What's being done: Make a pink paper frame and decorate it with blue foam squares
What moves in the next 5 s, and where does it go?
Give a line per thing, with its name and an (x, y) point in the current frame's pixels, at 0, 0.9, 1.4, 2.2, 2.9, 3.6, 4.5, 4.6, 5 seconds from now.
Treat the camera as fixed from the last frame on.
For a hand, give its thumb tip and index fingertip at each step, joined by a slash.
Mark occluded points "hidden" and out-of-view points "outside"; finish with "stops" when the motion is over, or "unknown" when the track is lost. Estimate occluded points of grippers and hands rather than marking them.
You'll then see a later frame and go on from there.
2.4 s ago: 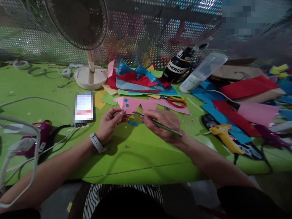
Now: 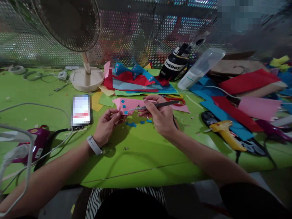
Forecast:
pink paper glasses frame: (133, 105) (134, 104) (135, 105) (138, 110) (134, 114) (127, 116) (118, 110) stops
metal tweezers: (153, 106) (155, 107) (157, 107) (161, 110) (161, 112) (156, 120) (161, 140) stops
small blue foam square: (126, 113) (126, 112) (127, 113) (127, 114) (119, 117) (111, 119) (103, 119) stops
left hand: (122, 114)/(119, 112) (123, 115)/(120, 113) (124, 115)/(120, 113) (123, 114)/(123, 114) (123, 114)/(123, 112) (132, 124)/(130, 119) (125, 116)/(120, 113) (125, 116)/(121, 113) (125, 117)/(123, 113)
right hand: (145, 101)/(146, 98) (144, 102)/(146, 101) (146, 102)/(148, 101) (142, 110)/(142, 108) (141, 114)/(140, 108) (135, 117)/(132, 111) (216, 128)/(219, 126) (217, 132)/(223, 132) (216, 132)/(221, 129)

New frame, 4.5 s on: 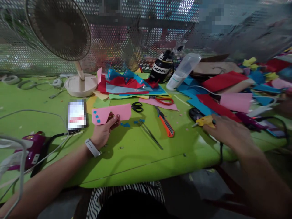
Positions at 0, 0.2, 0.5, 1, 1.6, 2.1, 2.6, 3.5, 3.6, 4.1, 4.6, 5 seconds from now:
yellow hot glue gun: (207, 122) (207, 122) (205, 122) (173, 111) (150, 112) (149, 113) (149, 113) (149, 116) (148, 116) (163, 113) (163, 117) (161, 117)
right hand: (202, 123)/(205, 121) (204, 127)/(209, 126) (203, 127)/(207, 124) (170, 117)/(173, 117) (144, 116)/(145, 125) (143, 117)/(146, 123) (143, 118)/(148, 122) (143, 121)/(147, 122) (143, 121)/(146, 122) (160, 120)/(164, 113) (163, 124)/(166, 115) (154, 140)/(157, 141)

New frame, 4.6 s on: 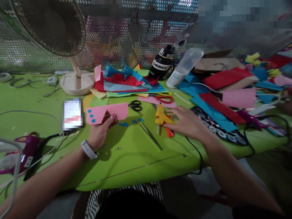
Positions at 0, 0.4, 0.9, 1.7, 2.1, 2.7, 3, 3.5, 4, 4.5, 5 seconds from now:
metal tweezers: (151, 136) (148, 134) (157, 117) (144, 122) (144, 126) (153, 121) (156, 117) (155, 119) (158, 113) (145, 120) (142, 125)
yellow hot glue gun: (162, 117) (156, 114) stops
small blue foam square: hidden hidden hidden hidden hidden (128, 121) (128, 112) (128, 111) (152, 134) hidden hidden
right hand: (163, 123)/(165, 114) (153, 140)/(156, 141) (165, 114)/(164, 114) (140, 124)/(137, 122) (140, 127)/(136, 126) (148, 122)/(143, 120) (150, 117)/(145, 114) (147, 118)/(141, 116) (152, 112)/(148, 110) (139, 122)/(137, 120) (138, 127)/(134, 125)

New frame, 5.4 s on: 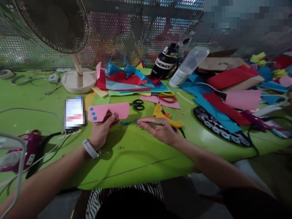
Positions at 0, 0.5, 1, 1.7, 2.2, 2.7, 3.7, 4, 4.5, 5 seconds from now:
pink paper glasses frame: (109, 111) (109, 111) (109, 111) (109, 111) (110, 111) (109, 111) (114, 113) stops
metal tweezers: (147, 123) (147, 121) (148, 120) (148, 120) (148, 124) (149, 121) (166, 112) stops
small blue foam square: (95, 118) (95, 118) (95, 118) (96, 118) (96, 118) (96, 118) (100, 122) stops
small blue foam square: hidden hidden hidden (129, 123) (129, 123) (129, 123) (134, 110) stops
left hand: (116, 115)/(113, 112) (115, 116)/(113, 113) (116, 115)/(113, 113) (116, 115)/(113, 113) (116, 116)/(114, 113) (116, 116)/(114, 113) (120, 119)/(119, 117) (121, 118)/(119, 118) stops
right hand: (141, 124)/(137, 124) (141, 122)/(138, 122) (142, 123)/(139, 121) (142, 121)/(139, 120) (142, 125)/(138, 124) (143, 122)/(140, 114) (159, 110)/(159, 107) (158, 107)/(157, 104) stops

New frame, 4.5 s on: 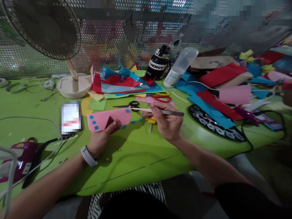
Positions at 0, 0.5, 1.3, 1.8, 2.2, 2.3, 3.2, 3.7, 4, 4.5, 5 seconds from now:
pink paper glasses frame: (110, 117) (110, 117) (110, 117) (111, 117) (115, 119) (116, 120) (117, 121) (117, 121) (113, 119) (116, 114) (119, 128)
metal tweezers: (157, 111) (158, 112) (159, 113) (154, 109) (162, 107) (156, 108) (145, 115) (144, 115) (163, 109) (156, 114) (149, 121)
small blue foam square: (96, 128) (97, 128) (96, 126) (95, 126) (98, 125) (99, 126) (101, 127) (101, 127) (96, 124) (99, 119) hidden
small blue foam square: (127, 111) (128, 111) (128, 111) (129, 112) (134, 118) (135, 119) hidden hidden (132, 116) (136, 115) (134, 128)
left hand: (118, 122)/(116, 122) (118, 122)/(117, 123) (117, 122)/(113, 121) (117, 123)/(114, 120) (120, 126)/(117, 123) (121, 128)/(118, 124) (124, 129)/(122, 127) (125, 130)/(122, 127) (119, 125)/(116, 123) (123, 128)/(122, 124) (134, 134)/(134, 121)
right hand: (151, 109)/(149, 106) (151, 109)/(150, 108) (152, 110)/(151, 109) (151, 106)/(150, 107) (155, 108)/(150, 103) (147, 113)/(144, 107) (137, 124)/(135, 116) (138, 122)/(134, 116) (157, 107)/(148, 99) (142, 118)/(140, 115) (141, 130)/(136, 128)

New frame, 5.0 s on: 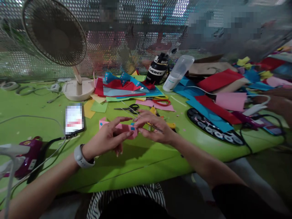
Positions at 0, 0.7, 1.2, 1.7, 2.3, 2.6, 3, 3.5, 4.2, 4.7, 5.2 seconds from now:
pink paper glasses frame: (120, 128) (123, 122) (123, 123) (123, 124) (126, 131) (104, 120) (126, 110) (113, 121) (102, 119) stops
metal tweezers: (147, 122) (150, 120) (148, 120) (148, 120) (140, 122) (137, 128) (148, 119) (145, 123) (137, 123) (133, 126) (133, 126)
small blue foam square: hidden hidden hidden hidden hidden hidden (113, 102) (96, 122) (88, 128) stops
small blue foam square: (133, 128) (121, 121) (121, 121) (122, 122) (129, 123) (133, 123) (138, 123) (133, 126) (118, 113) (118, 112) (116, 109)
left hand: (132, 133)/(133, 122) (122, 122)/(121, 126) (121, 122)/(120, 125) (121, 123)/(120, 125) (126, 132)/(125, 135) (127, 137)/(128, 137) (126, 131)/(127, 133) (118, 125)/(119, 123) (118, 120)/(116, 119) stops
right hand: (139, 131)/(135, 128) (160, 116)/(146, 120) (157, 116)/(145, 117) (156, 116)/(146, 117) (135, 135)/(130, 124) (131, 137)/(130, 134) (142, 126)/(140, 126) (138, 126)/(136, 127) (146, 122)/(132, 117) (163, 125)/(158, 118) unknown

